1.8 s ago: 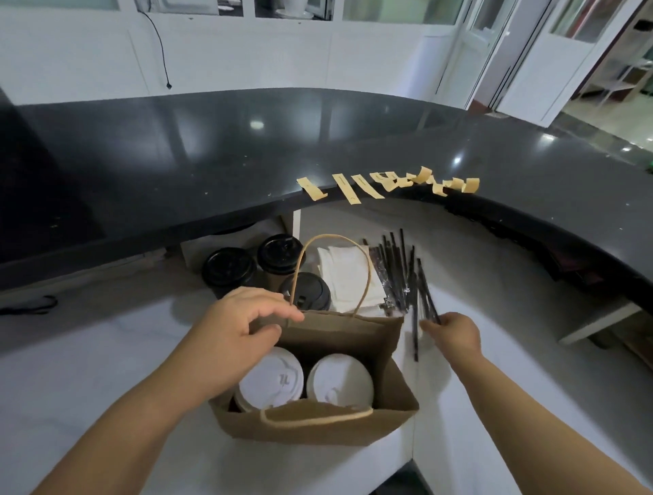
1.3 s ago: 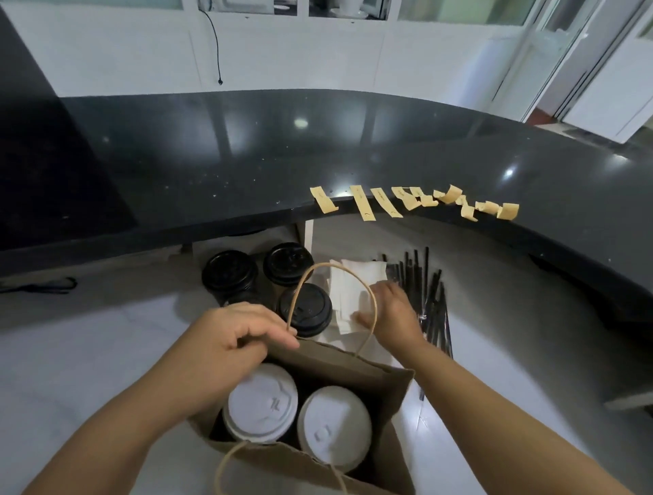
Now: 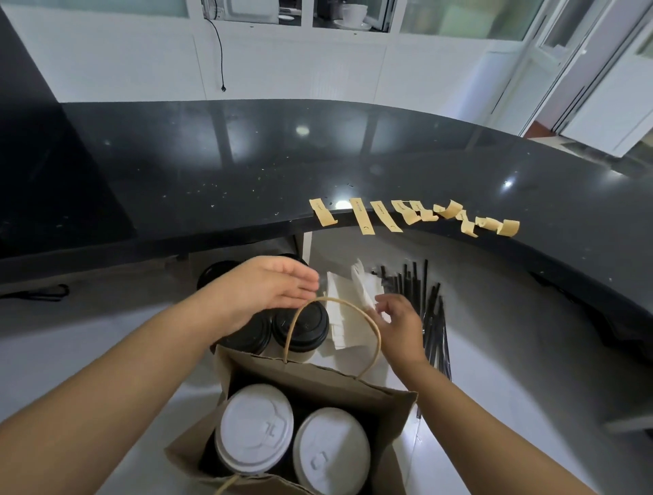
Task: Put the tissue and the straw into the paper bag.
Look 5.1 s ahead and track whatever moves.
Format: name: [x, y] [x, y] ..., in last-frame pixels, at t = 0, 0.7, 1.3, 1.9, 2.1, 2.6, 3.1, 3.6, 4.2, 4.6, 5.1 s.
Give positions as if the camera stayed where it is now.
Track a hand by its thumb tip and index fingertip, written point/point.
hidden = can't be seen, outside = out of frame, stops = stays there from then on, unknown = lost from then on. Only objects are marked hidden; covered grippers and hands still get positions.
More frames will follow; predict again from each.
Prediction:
brown paper bag: [296, 434] [296, 434] [296, 434] [296, 434] [296, 434] [296, 434] [307, 445] [292, 488] [305, 463] [323, 453] [339, 447]
white tissue: [365, 286] [344, 286] [342, 286] [336, 273] [341, 272] [346, 273] [373, 266] [275, 405] [293, 435] [311, 428] [311, 428]
white tissue: [367, 284] [367, 275] [394, 286] [370, 306] [365, 315] [347, 322] stops
left hand: [297, 284]/[318, 281] [362, 282]/[363, 284] [336, 274]/[347, 276] [333, 258]/[320, 283] [339, 257]/[325, 279] [331, 262]/[339, 267] [263, 405]/[266, 389] [235, 489]/[264, 364] [240, 489]/[290, 335] [263, 477]/[311, 337] [286, 476]/[335, 345]
right hand: [363, 309]/[373, 318] [368, 286]/[380, 268] [408, 288]/[405, 290] [387, 300]/[380, 304] [382, 306]/[379, 299] [368, 272]/[366, 270] [423, 279]/[428, 286] [333, 400]/[336, 406] [326, 422]/[346, 411] [424, 328]/[420, 357] [436, 385]/[435, 386]

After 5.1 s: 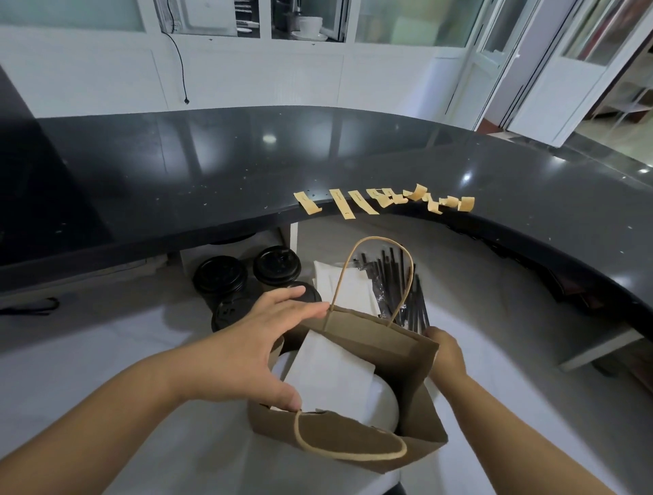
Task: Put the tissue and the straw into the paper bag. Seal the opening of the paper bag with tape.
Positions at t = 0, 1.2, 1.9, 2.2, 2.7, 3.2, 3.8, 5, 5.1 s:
brown paper bag: [345, 393] [341, 406] [327, 420] [329, 419] [328, 423] [325, 423] [336, 417] [328, 416] [318, 424]
pair of black wrapped straws: [422, 311] [423, 283] [342, 333] [327, 377] [320, 377] [318, 391] [318, 391] hidden hidden
left hand: [306, 410]/[335, 302] [294, 413]/[329, 314] [273, 406]/[292, 303] [277, 400]/[276, 289] [278, 402]/[284, 297] [262, 443]/[260, 296] [276, 425]/[263, 320] [292, 402]/[296, 338] [291, 399]/[294, 341]
right hand: [420, 347]/[419, 348] [422, 313]/[424, 321] [356, 373]/[367, 379] [373, 387]/[371, 394] [354, 387]/[358, 385] [445, 335]/[439, 347] [446, 360]/[426, 387] [320, 430]/[333, 424] [285, 401]/[290, 374]

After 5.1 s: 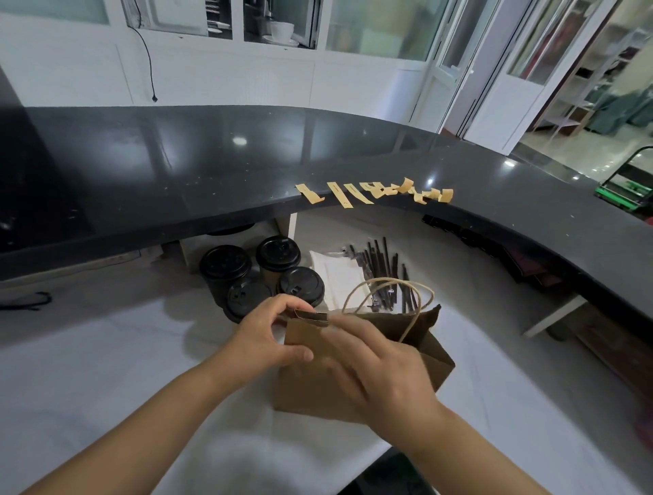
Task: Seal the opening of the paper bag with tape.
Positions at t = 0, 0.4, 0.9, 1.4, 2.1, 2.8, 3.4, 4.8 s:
brown paper bag: [352, 367] [353, 370] [351, 363] [356, 361] [357, 357] [336, 365] [348, 367] [345, 358]
tan tape strip: [309, 194] [309, 194] [309, 194] [309, 194] [306, 184] [306, 279] [319, 313] [309, 324]
left hand: [317, 359]/[314, 311] [311, 355]/[316, 312] [315, 334]/[318, 313] [316, 332]/[316, 314] [312, 332]/[316, 311] [314, 333]/[315, 311] [311, 331]/[313, 316] [310, 321]/[321, 315]
right hand: [326, 348]/[325, 328] [321, 321]/[318, 295] [319, 318]/[310, 314] [336, 196]/[326, 191] [319, 175]/[320, 181] [322, 288]/[321, 298] [324, 337]/[323, 324] [313, 336]/[310, 329]

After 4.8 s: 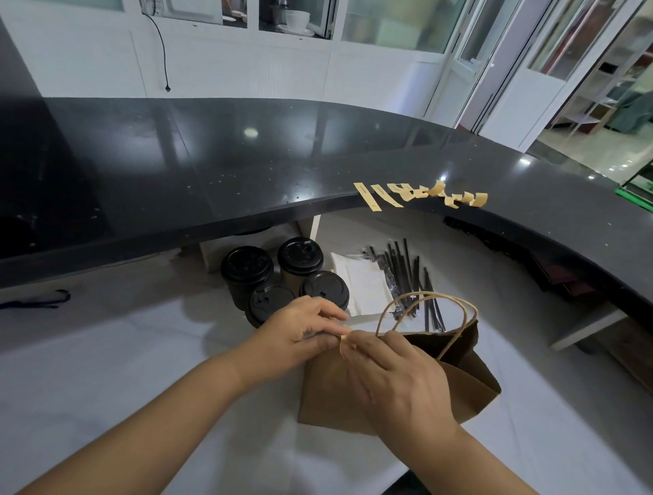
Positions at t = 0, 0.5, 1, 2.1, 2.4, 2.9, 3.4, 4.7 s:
brown paper bag: [386, 380] [386, 382] [389, 385] [400, 392] [402, 394] [417, 396] [408, 386] [404, 376]
left hand: [344, 336]/[353, 329] [341, 328]/[353, 328] [358, 351]/[361, 324] [363, 370]/[362, 341] [367, 367]/[367, 333] [474, 393]/[460, 307] [471, 355]/[467, 317] [448, 333]/[455, 324]
right hand: [349, 353]/[344, 344] [356, 352]/[350, 337] [351, 376]/[348, 363] [448, 386]/[480, 309] [454, 393]/[482, 316] [466, 412]/[473, 379] [457, 384]/[457, 362] [469, 355]/[456, 338]

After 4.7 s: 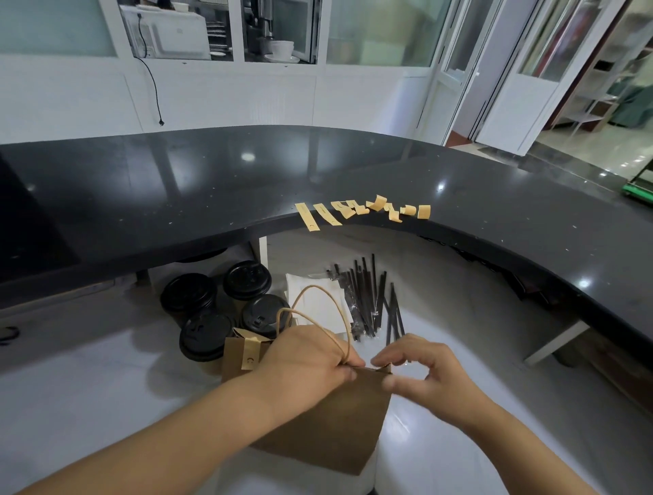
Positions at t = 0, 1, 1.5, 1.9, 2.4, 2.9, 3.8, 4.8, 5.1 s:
brown paper bag: [311, 406] [321, 397] [318, 402] [317, 406] [313, 409] [314, 408] [313, 413] stops
tan tape strip: [423, 212] [426, 212] [405, 236] [366, 348] [362, 357] [365, 358] [367, 377] stops
left hand: [362, 357]/[375, 346] [363, 344]/[374, 336] [363, 356]/[375, 345] [361, 368]/[356, 357] [360, 364]/[351, 352] [359, 362]/[360, 355] [356, 367]/[357, 373] [358, 365]/[364, 367] [326, 388]/[359, 359]
right hand: [377, 380]/[373, 362] [436, 210]/[432, 212] [405, 247]/[403, 241] [367, 341]/[366, 351] [363, 349]/[366, 360] [364, 349]/[368, 358] [366, 395]/[363, 391] [358, 384]/[363, 382] [361, 391]/[365, 385]

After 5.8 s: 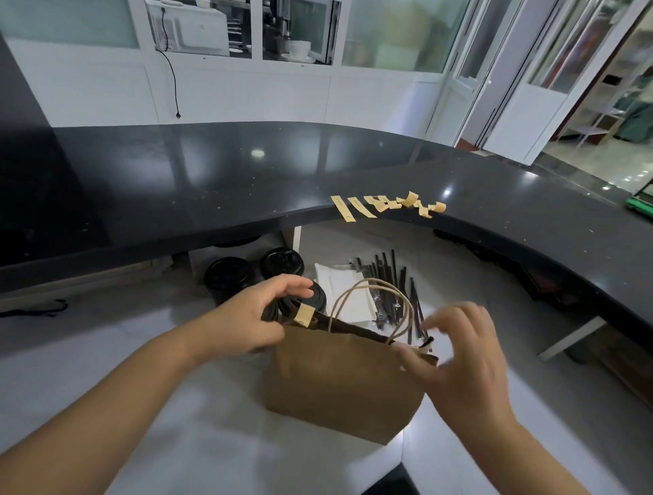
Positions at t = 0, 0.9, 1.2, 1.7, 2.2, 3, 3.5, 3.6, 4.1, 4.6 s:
brown paper bag: [347, 380] [335, 376] [337, 377] [334, 376] [333, 373] [345, 376] stops
tan tape strip: [304, 315] [299, 329] [298, 332] [299, 323] [300, 336] stops
tan tape strip: [416, 352] [416, 352] [416, 352] [416, 352] [413, 348] [407, 342] stops
left hand: [286, 331]/[317, 289] [293, 334]/[306, 318] [289, 333]/[304, 316] [302, 326]/[311, 311] [308, 322]/[308, 327] [308, 341]/[320, 312] [306, 340]/[315, 312] [306, 337]/[315, 312] [314, 344]/[327, 315] [308, 316]/[319, 305]
right hand: [396, 340]/[421, 334] [298, 334]/[302, 334] [302, 336]/[301, 336] [299, 337]/[301, 336] [377, 348]/[387, 344] [396, 351]/[394, 344] [395, 352]/[396, 345] [397, 350]/[396, 345] [398, 353]/[403, 350] [412, 360]/[396, 302]

